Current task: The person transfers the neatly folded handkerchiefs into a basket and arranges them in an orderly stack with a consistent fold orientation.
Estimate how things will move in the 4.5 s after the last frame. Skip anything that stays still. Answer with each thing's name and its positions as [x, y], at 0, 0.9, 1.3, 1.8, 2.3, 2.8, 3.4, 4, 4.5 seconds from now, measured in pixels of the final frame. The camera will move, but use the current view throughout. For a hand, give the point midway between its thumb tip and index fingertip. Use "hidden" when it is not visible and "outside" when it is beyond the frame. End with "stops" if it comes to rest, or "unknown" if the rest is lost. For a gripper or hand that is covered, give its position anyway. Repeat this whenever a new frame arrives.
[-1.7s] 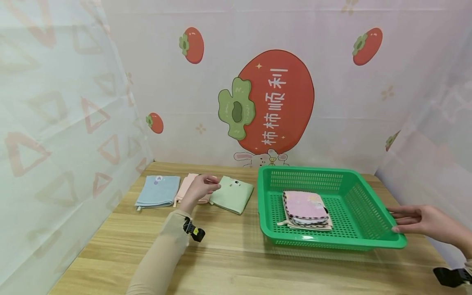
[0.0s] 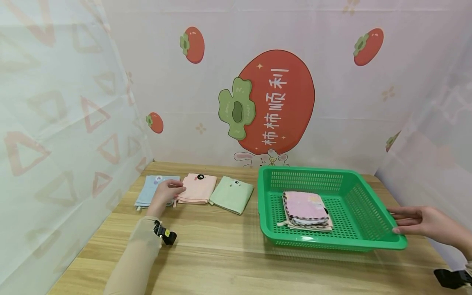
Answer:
left hand: [183, 186] [161, 186] [154, 186] [147, 189] [142, 190] [142, 193] stops

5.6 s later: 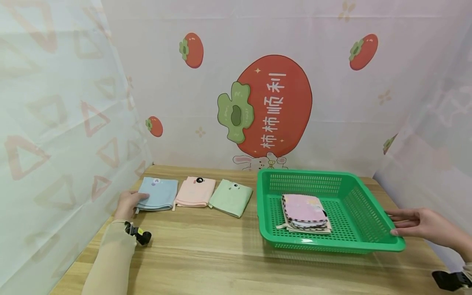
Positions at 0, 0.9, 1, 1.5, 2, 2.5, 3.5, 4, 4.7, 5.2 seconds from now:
light blue folded handkerchief: [158, 193] [156, 191] [156, 190] [154, 188] [152, 187] [153, 185] [159, 181] [165, 180] [174, 178] [181, 176]
left hand: [142, 196] [143, 190] [143, 189] [142, 188] [141, 187] [140, 185] [147, 182] [152, 180] [161, 177] [168, 175]

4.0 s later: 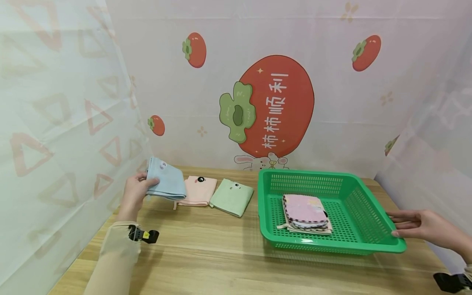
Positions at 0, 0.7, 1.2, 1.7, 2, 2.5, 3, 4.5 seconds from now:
light blue folded handkerchief: [167, 179] [176, 177] [182, 175] [190, 174] [195, 173] [204, 173] [213, 171] [237, 170]
left hand: [154, 179] [163, 176] [170, 174] [179, 173] [184, 172] [194, 172] [203, 170] [228, 168]

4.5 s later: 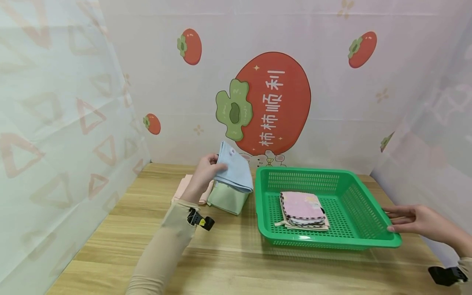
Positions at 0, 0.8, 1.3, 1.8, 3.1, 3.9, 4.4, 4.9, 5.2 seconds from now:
light blue folded handkerchief: [235, 168] [248, 168] [256, 169] [266, 170] [282, 175] [293, 180] [297, 182] [303, 185] [307, 187]
left hand: [225, 166] [239, 166] [247, 166] [257, 166] [276, 170] [285, 174] [290, 175] [296, 177] [298, 178]

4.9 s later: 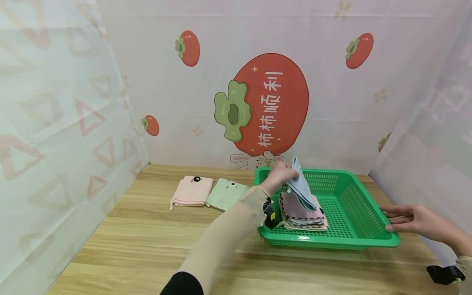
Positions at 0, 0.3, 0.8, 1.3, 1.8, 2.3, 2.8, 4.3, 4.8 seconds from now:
light blue folded handkerchief: [302, 185] [306, 188] [309, 190] [308, 196] [309, 197] [312, 196] [312, 197] [304, 205] [302, 204]
left hand: [294, 177] [297, 178] [304, 182] [304, 185] [303, 188] [307, 187] [305, 190] [296, 188] [295, 187]

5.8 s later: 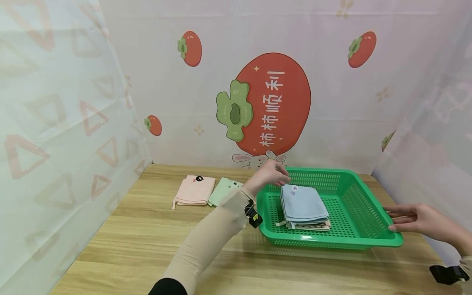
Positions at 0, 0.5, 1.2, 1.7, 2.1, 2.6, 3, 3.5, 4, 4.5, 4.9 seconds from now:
left hand: [291, 180] [286, 177] [275, 174] [267, 174] [260, 174] [252, 175] [247, 176] [238, 177] [228, 180] [219, 181] [212, 181]

